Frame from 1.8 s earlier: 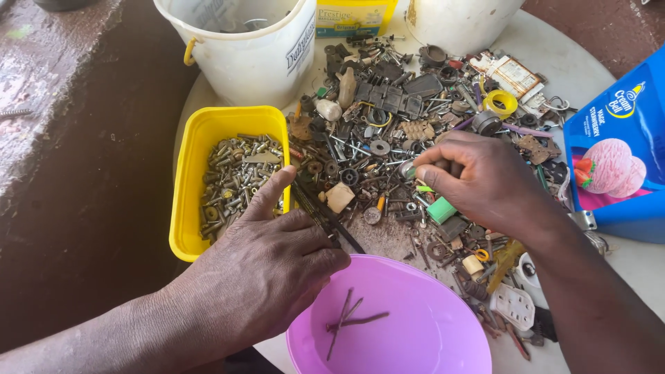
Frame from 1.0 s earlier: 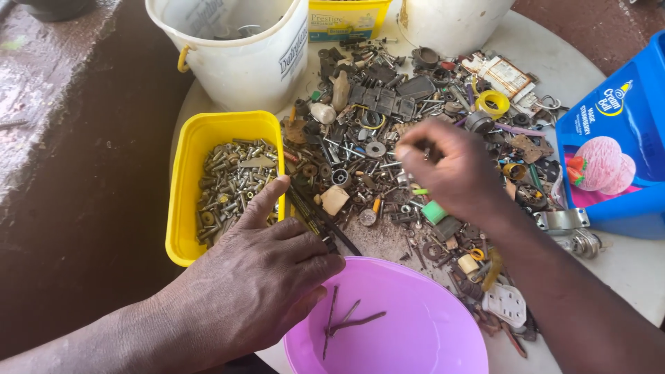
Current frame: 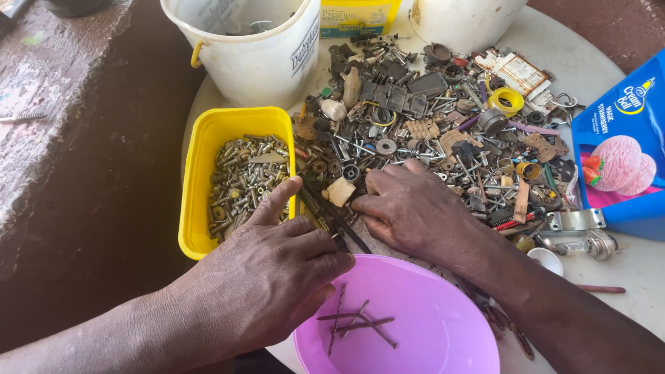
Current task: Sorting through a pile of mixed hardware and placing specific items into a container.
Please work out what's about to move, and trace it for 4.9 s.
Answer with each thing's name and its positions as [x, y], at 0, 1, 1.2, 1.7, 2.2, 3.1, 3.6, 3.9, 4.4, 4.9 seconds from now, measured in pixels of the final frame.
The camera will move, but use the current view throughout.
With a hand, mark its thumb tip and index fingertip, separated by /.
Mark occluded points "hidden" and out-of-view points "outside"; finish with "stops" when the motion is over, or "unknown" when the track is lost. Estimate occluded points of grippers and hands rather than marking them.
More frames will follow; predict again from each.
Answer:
dark rusty nail: hidden hidden [406, 161] [379, 308] stops
long straight nail: hidden hidden hidden hidden hidden hidden hidden hidden [415, 158] [390, 277]
left hand: [329, 285]/[346, 272] [326, 362]/[347, 275] [332, 349]/[342, 271] [313, 369]/[346, 271] [310, 361]/[345, 269] [312, 359]/[346, 269] [313, 363]/[345, 269] stops
right hand: [365, 217]/[362, 209] [429, 161]/[418, 153] [424, 165]/[405, 154] [432, 184]/[420, 184] [420, 163]/[426, 172] [437, 162]/[430, 149] [398, 184]/[397, 184] [415, 177]/[418, 178] [445, 152]/[441, 148] [400, 180]/[390, 178]

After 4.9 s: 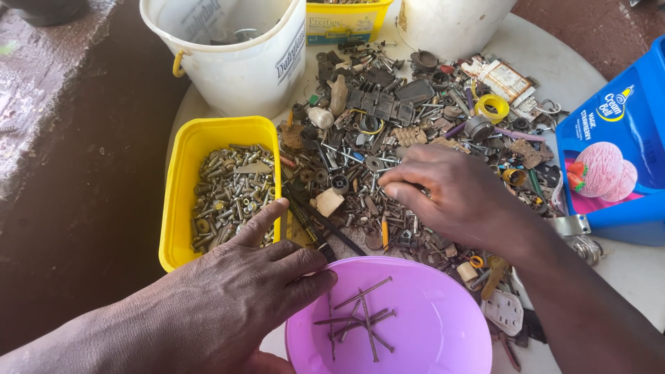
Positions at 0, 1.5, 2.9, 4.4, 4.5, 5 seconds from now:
purple plastic bowl: [389, 325] [389, 325] [389, 325] [381, 342] stops
left hand: outside/[332, 282] outside/[333, 285] outside/[330, 284] [293, 366]/[289, 335] [292, 362]/[292, 336] outside/[302, 330]
right hand: [388, 189]/[378, 186] [434, 147]/[426, 146] [404, 205]/[406, 214] [413, 221]/[403, 224] [412, 219]/[400, 222] [409, 204]/[411, 211]

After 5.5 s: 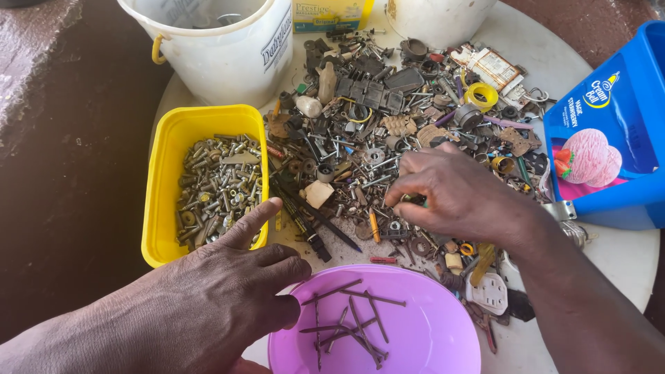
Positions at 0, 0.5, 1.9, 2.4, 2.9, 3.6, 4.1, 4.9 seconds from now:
purple plastic bowl: [374, 331] [374, 332] [388, 308] [383, 283] [379, 280] [393, 308] stops
left hand: outside/[290, 326] outside/[286, 326] [309, 315]/[291, 315] [307, 294]/[316, 272] [305, 293]/[315, 273] [317, 322]/[308, 307] [309, 323]/[285, 328] [295, 313]/[284, 326]
right hand: [400, 205]/[393, 208] [399, 206]/[395, 208] [404, 211]/[408, 211] [391, 69]/[393, 72] [402, 14]/[391, 11] [393, 213]/[389, 212] [391, 196]/[389, 195] [402, 208]/[389, 208]

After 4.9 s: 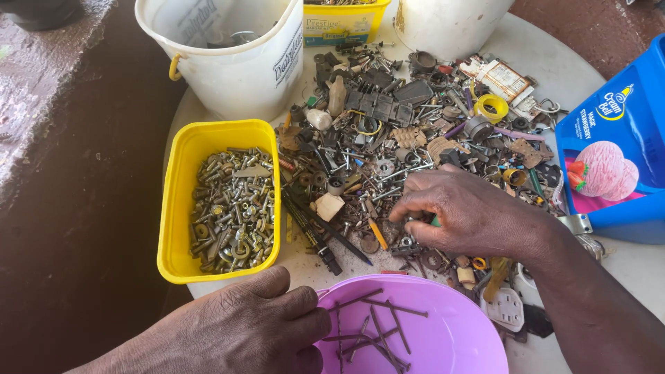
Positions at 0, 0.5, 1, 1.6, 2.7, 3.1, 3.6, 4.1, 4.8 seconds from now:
purple plastic bowl: [405, 335] [407, 333] [405, 338] [395, 343] [392, 346] [392, 348] [392, 346] [390, 347] [382, 345]
left hand: [302, 335]/[292, 348] [327, 372]/[295, 367] outside/[294, 372] [312, 370]/[290, 359] outside/[296, 366] outside outside/[292, 370] outside/[290, 372] [294, 373]/[268, 362]
right hand: [411, 226]/[397, 226] [397, 228]/[395, 226] [347, 171]/[331, 157] [395, 222]/[397, 224] [406, 181]/[390, 186] [368, 237]/[372, 229] [413, 189]/[395, 183] [419, 188]/[414, 188] [445, 199]/[442, 199]

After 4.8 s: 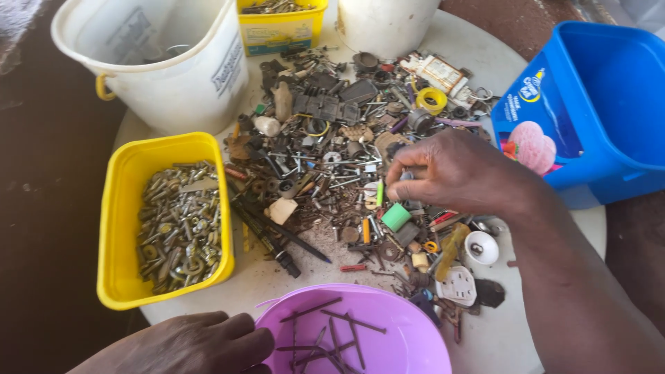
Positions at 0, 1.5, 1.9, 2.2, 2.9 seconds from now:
white electrical socket plate: [456, 285] [432, 160] [423, 153] stops
white round lamp holder: [481, 247] [418, 170] hidden hidden hidden
translucent yellow plastic handle: [451, 250] [419, 144] [435, 147] stops
left hand: outside outside/[243, 355] [242, 371]/[237, 358] outside/[233, 364] outside/[241, 372]
right hand: [395, 191]/[393, 192] [411, 173]/[423, 130] [408, 181]/[407, 183] [408, 232]/[395, 239] [396, 224]/[399, 222]

